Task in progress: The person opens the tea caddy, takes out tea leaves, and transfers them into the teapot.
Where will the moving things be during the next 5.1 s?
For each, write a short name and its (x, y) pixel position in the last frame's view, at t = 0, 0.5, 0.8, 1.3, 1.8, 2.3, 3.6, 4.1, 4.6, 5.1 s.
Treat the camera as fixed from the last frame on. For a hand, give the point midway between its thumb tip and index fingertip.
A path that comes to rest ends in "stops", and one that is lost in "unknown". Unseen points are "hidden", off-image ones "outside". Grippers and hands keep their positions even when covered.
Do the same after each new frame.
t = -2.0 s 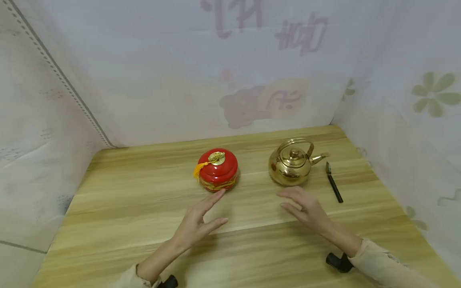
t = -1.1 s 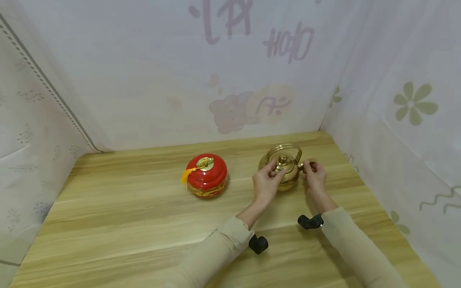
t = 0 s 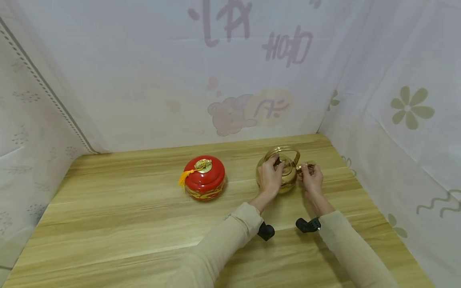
gold teapot lid: (284, 166) (284, 166) (285, 166) (284, 168) (271, 194) (261, 209) (260, 213) (259, 212) stops
left hand: (277, 158) (278, 158) (278, 157) (278, 161) (264, 189) (256, 203) (255, 209) (254, 206) (224, 185) (194, 167)
right hand: (300, 165) (300, 165) (300, 165) (300, 165) (299, 165) (299, 165) (299, 166) (301, 165) (317, 164) (245, 165)

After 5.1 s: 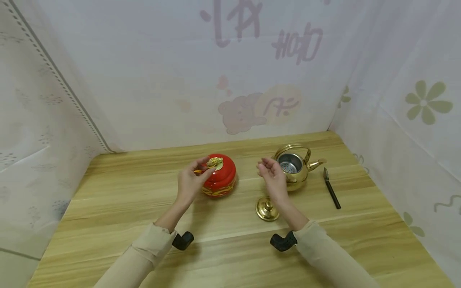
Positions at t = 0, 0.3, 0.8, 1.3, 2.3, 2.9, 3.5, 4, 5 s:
red caddy lid with yellow tassel: (218, 168) (217, 168) (218, 168) (218, 167) (200, 176) (187, 210) (187, 223) stops
left hand: (206, 165) (208, 162) (209, 162) (209, 162) (190, 172) (177, 210) (178, 222) (177, 224) (180, 190)
right hand: (256, 163) (233, 169) (225, 171) (224, 171) (224, 171) (224, 171) (224, 171) (224, 171) (232, 173)

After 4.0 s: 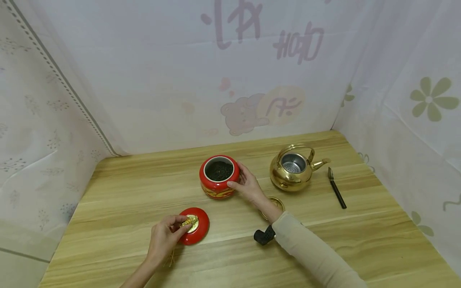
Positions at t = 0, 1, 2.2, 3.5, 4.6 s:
dark tea scoop: (337, 189) (337, 189) (335, 189) (341, 186) (314, 161)
left hand: (182, 226) (184, 192) (201, 173) stops
right hand: (228, 172) (236, 174) (330, 187) (349, 196) (324, 161)

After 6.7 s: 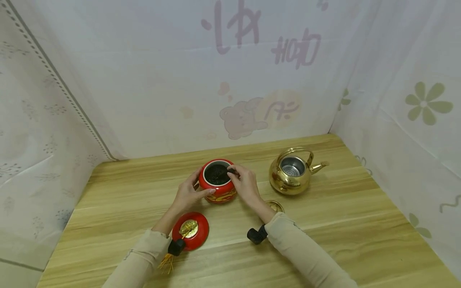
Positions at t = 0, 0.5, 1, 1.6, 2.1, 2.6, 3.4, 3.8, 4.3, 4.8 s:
dark tea scoop: (230, 170) (232, 170) (231, 173) (239, 172) (272, 165) (321, 166) (320, 168) stops
scoopful of tea leaves: hidden hidden (215, 172) (221, 170) (251, 159) (296, 158) (299, 163) (298, 164) (294, 167) hidden
left hand: (202, 178) (203, 179) (203, 179) (202, 178) (202, 176) (230, 170) (271, 174) (275, 170) stops
right hand: (221, 172) (225, 172) (230, 173) (244, 172) (284, 168) (334, 170) (331, 170) (327, 168) (323, 164) (327, 167)

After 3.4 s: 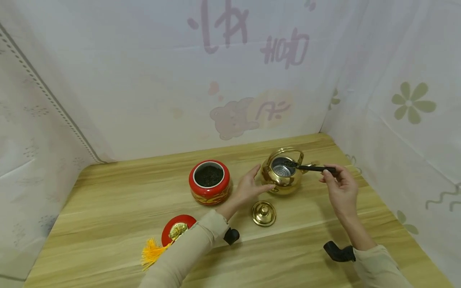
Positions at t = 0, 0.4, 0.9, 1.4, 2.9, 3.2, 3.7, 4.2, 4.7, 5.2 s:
dark tea scoop: (310, 168) (307, 167) (305, 167) (307, 169) (240, 168) (229, 170) (225, 169) (224, 171) stops
left hand: (261, 174) (266, 170) (265, 170) (266, 170) (189, 180) stops
right hand: (320, 170) (317, 168) (312, 164) (316, 167) (246, 164) (232, 166) (219, 168) (216, 174) (211, 177) (212, 175)

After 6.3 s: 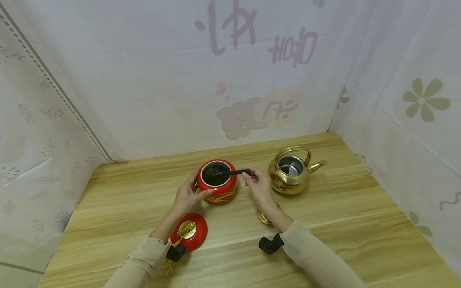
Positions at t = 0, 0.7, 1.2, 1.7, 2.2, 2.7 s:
dark tea scoop: (233, 172) (254, 168) (287, 165) (313, 167) (321, 169) (321, 168)
scoopful of tea leaves: (217, 170) (234, 164) (263, 159) (289, 160) (298, 161) (298, 162)
left hand: (200, 180) (199, 180) (207, 172) (240, 170) (260, 172) (269, 170)
right hand: (237, 172) (264, 169) (300, 169) (327, 172) (335, 173) (334, 172)

